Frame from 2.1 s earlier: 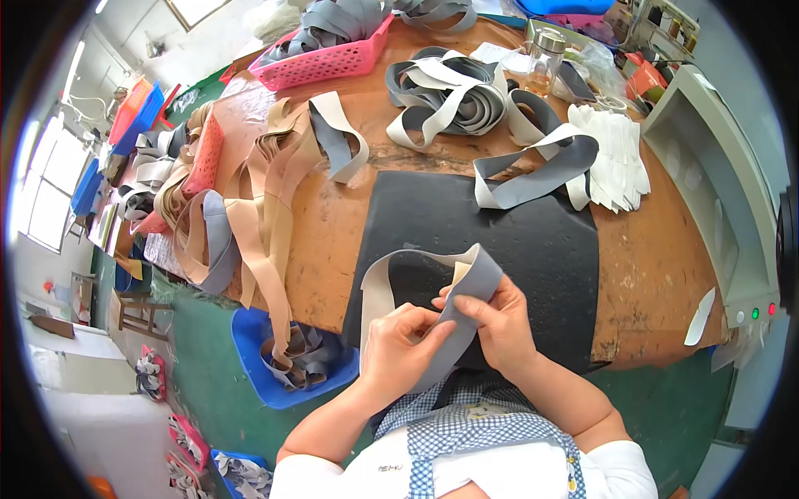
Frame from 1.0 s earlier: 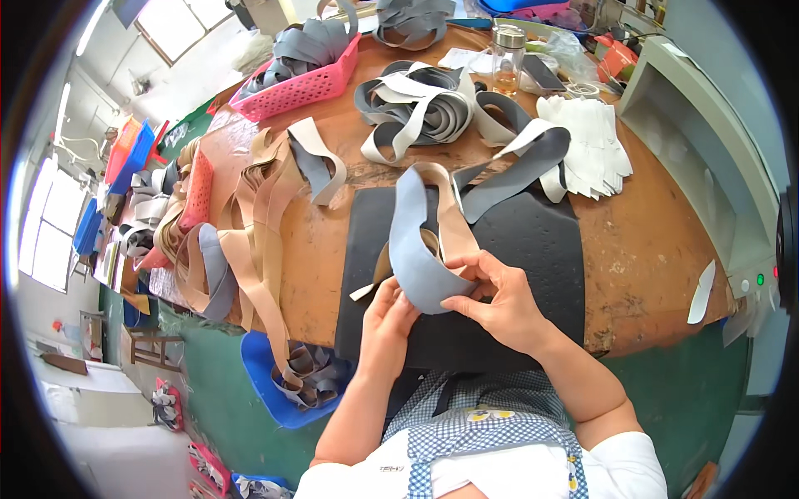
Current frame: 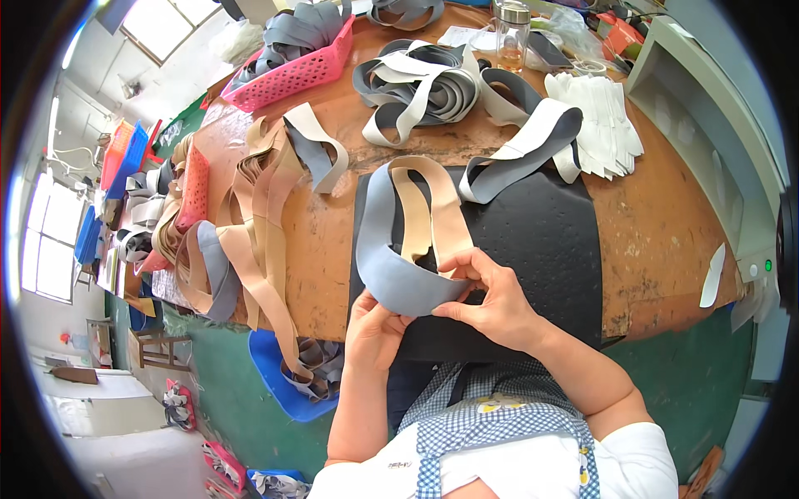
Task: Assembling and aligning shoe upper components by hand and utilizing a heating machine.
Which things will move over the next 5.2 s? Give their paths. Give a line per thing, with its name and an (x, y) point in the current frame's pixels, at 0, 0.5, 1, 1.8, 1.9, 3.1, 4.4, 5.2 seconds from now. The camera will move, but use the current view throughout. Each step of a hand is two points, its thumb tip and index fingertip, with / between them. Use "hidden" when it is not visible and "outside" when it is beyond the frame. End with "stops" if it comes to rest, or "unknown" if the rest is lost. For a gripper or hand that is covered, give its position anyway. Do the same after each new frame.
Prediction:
blue-grey and tan shoe upper loop: (397, 272) (379, 293) (386, 279) (389, 273) (390, 276) (402, 276) (410, 282) (410, 279)
tan lining strip: (413, 218) (407, 236) (408, 246) (407, 245) (407, 244) (410, 253) (418, 255) (418, 257)
left hand: (391, 294)/(389, 271) (394, 300)/(415, 272) (404, 311)/(399, 282) (427, 307)/(420, 291) (427, 302)/(419, 285) (423, 300)/(420, 289) (413, 291)/(411, 283) (421, 295)/(412, 271)
right hand: (439, 313)/(444, 270) (428, 333)/(436, 276) (434, 329)/(444, 319) (441, 325)/(456, 321) (446, 322)/(461, 317) (444, 308)/(451, 308) (435, 306)/(435, 303) (432, 291)/(434, 288)

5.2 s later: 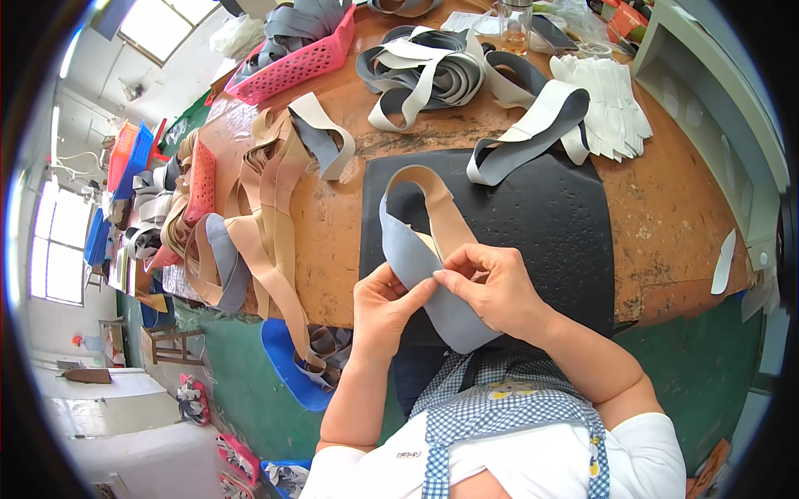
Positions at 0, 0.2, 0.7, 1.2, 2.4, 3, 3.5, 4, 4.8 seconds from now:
blue-grey and tan shoe upper loop: (418, 264) (408, 249) (467, 241) (488, 249) (455, 253) (466, 266) (468, 274) (467, 270) (469, 267)
tan lining strip: (426, 242) (442, 214) (499, 280) (535, 263) (523, 311) (525, 306) (550, 324) (543, 317) (533, 306)
left hand: (429, 280)/(420, 256) (374, 210)/(358, 193) (515, 318)/(515, 297) (512, 295)/(509, 292) (483, 314)/(496, 292) (481, 305)/(479, 298) (478, 309)/(478, 302) (478, 312)/(485, 300) (490, 333)/(510, 296)
right hand: (440, 276)/(442, 273) (469, 236)/(466, 219) (543, 288)/(539, 263) (541, 311)/(539, 289) (506, 307)/(513, 255) (515, 288)/(524, 284) (522, 289)/(532, 289) (522, 286)/(530, 286) (533, 284)/(546, 281)

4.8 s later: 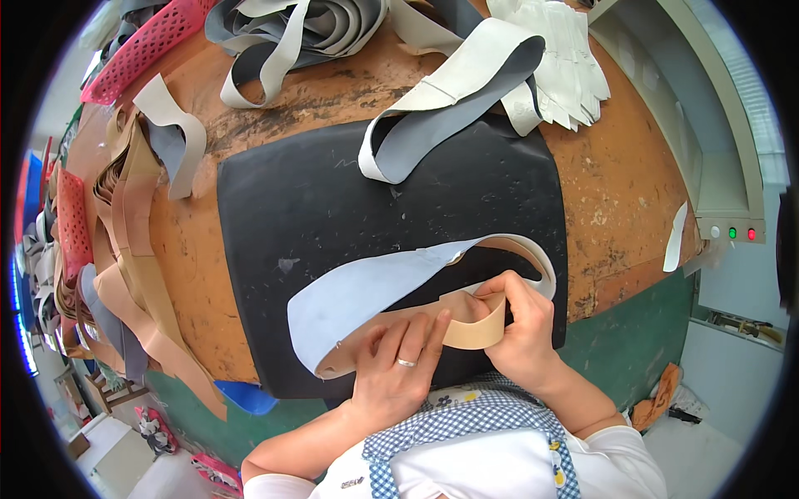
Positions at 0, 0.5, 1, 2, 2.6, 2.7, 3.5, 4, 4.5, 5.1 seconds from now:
blue-grey and tan shoe upper loop: (381, 284) (386, 288) (394, 291) (449, 299) (463, 300) (461, 299) (461, 283) (416, 258) (372, 257) (325, 264)
tan lining strip: (472, 327) (486, 302) (482, 299) (525, 288) (526, 285) (523, 285) (543, 278) (521, 295) (444, 324) hidden
left hand: (421, 357)/(440, 317) (435, 356)/(453, 314) (438, 350)/(454, 304) (467, 337)/(497, 292) (468, 345)/(493, 294) (466, 345)/(489, 296) (514, 324)/(546, 277) (497, 354)/(543, 317) (294, 249)/(282, 241) (397, 301)/(381, 277)
right hand: (470, 301)/(486, 297) (504, 301)/(513, 290) (508, 290)/(514, 286) (530, 281)/(540, 276) (544, 278)/(551, 279) (543, 279)/(550, 280) (550, 276)/(564, 276) (489, 233)/(495, 219) (449, 173)/(446, 174) (385, 255)/(386, 250)

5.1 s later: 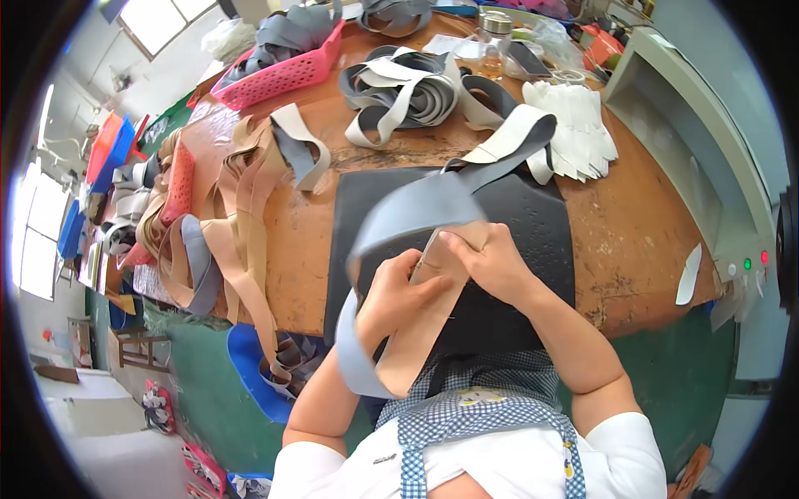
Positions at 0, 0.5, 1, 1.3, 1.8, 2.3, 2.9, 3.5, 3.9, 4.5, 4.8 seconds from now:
blue-grey and tan shoe upper loop: (406, 243) (384, 300) (388, 302) (381, 285) (379, 286) (397, 295) (385, 298) (407, 294) (411, 299) (416, 240) (415, 234)
left hand: (448, 279)/(439, 266) (440, 268)/(439, 262) (439, 274)/(434, 270) (441, 272)/(435, 269) (433, 267)/(424, 263) (431, 263)/(426, 264) (430, 274)/(427, 275) (429, 263)/(436, 272) (435, 267)/(436, 285) (363, 246)/(344, 224) (387, 203)/(362, 187)
right hand: (446, 237)/(446, 241) (454, 260)/(441, 248) (453, 254)/(446, 241) (451, 255)/(446, 246) (451, 254)/(445, 243) (454, 253)/(450, 249) (449, 250)/(456, 251) (453, 239)/(457, 255) (456, 244)/(457, 265) (489, 247)/(513, 268) (417, 185)/(413, 157)

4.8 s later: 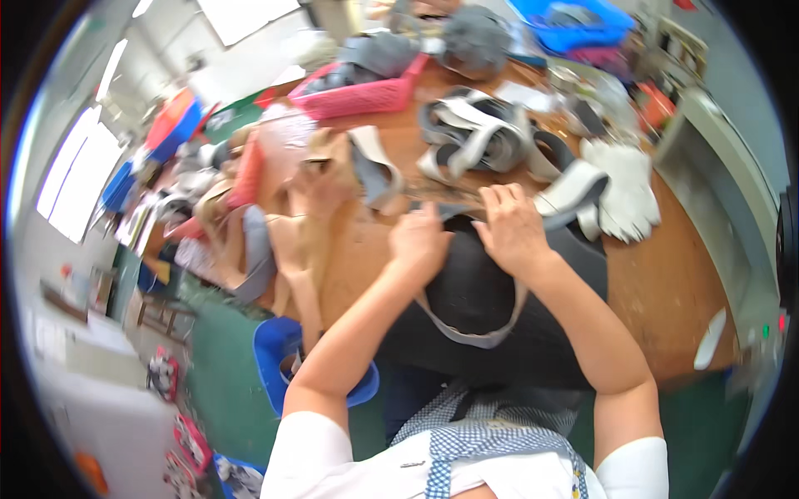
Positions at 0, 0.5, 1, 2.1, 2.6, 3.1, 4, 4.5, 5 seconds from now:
blue-grey and tan shoe upper loop: (468, 268) (471, 285) (397, 227) (246, 246) stops
white and grey shoe upper loop: (375, 168) (375, 168) (375, 168) (409, 167) (457, 300) (434, 209) (426, 224) stops
white reinforcement piece: (710, 339) (710, 339) (710, 339) (710, 339) (710, 339) (710, 339) (710, 339) (710, 339) (728, 330)
left hand: (448, 236)/(428, 216) (438, 251)/(431, 239) (349, 275)/(357, 255) (425, 176)/(431, 168) (420, 392)/(435, 380) (351, 185)/(361, 170) (319, 260)/(312, 249) (336, 187)/(331, 179) (337, 235)/(311, 195)
right hand: (481, 224)/(482, 197) (458, 227)/(466, 231) (509, 185)/(508, 176) (507, 331)/(498, 330) (516, 275)/(493, 281) (492, 239)/(474, 216) (506, 330)/(491, 320) (497, 334)/(486, 326) (704, 338)/(715, 337)

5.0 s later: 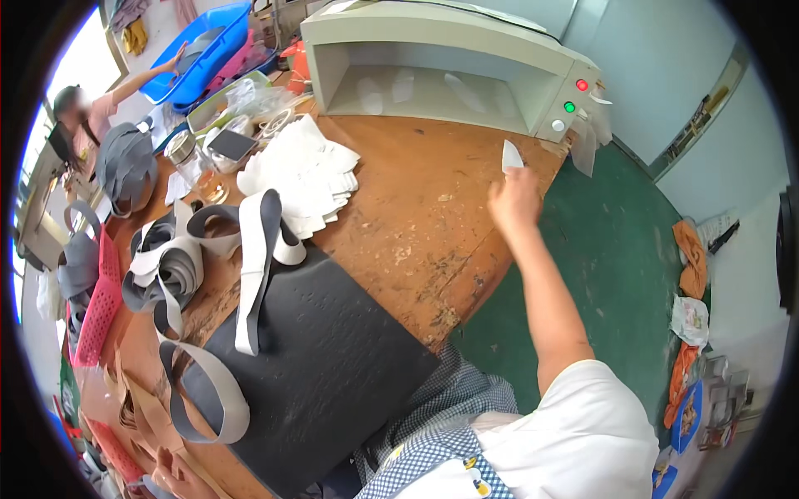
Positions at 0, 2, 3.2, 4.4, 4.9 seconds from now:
white and grey shoe upper loop: (204, 393) (204, 393) (204, 393) (213, 405) (214, 408)
white reinforcement piece: (512, 158) (402, 105) stops
white reinforcement piece: (464, 92) (455, 118) (251, 451) (224, 448) (222, 445)
left hand: (179, 453)/(142, 447) (367, 363)/(360, 351) (218, 393)/(227, 390) (250, 430)/(255, 411) (258, 440)/(258, 426)
right hand: (498, 186)/(509, 172) (480, 78)/(477, 76) (287, 413)/(285, 418) (259, 420)/(245, 401) (247, 417)/(246, 407)

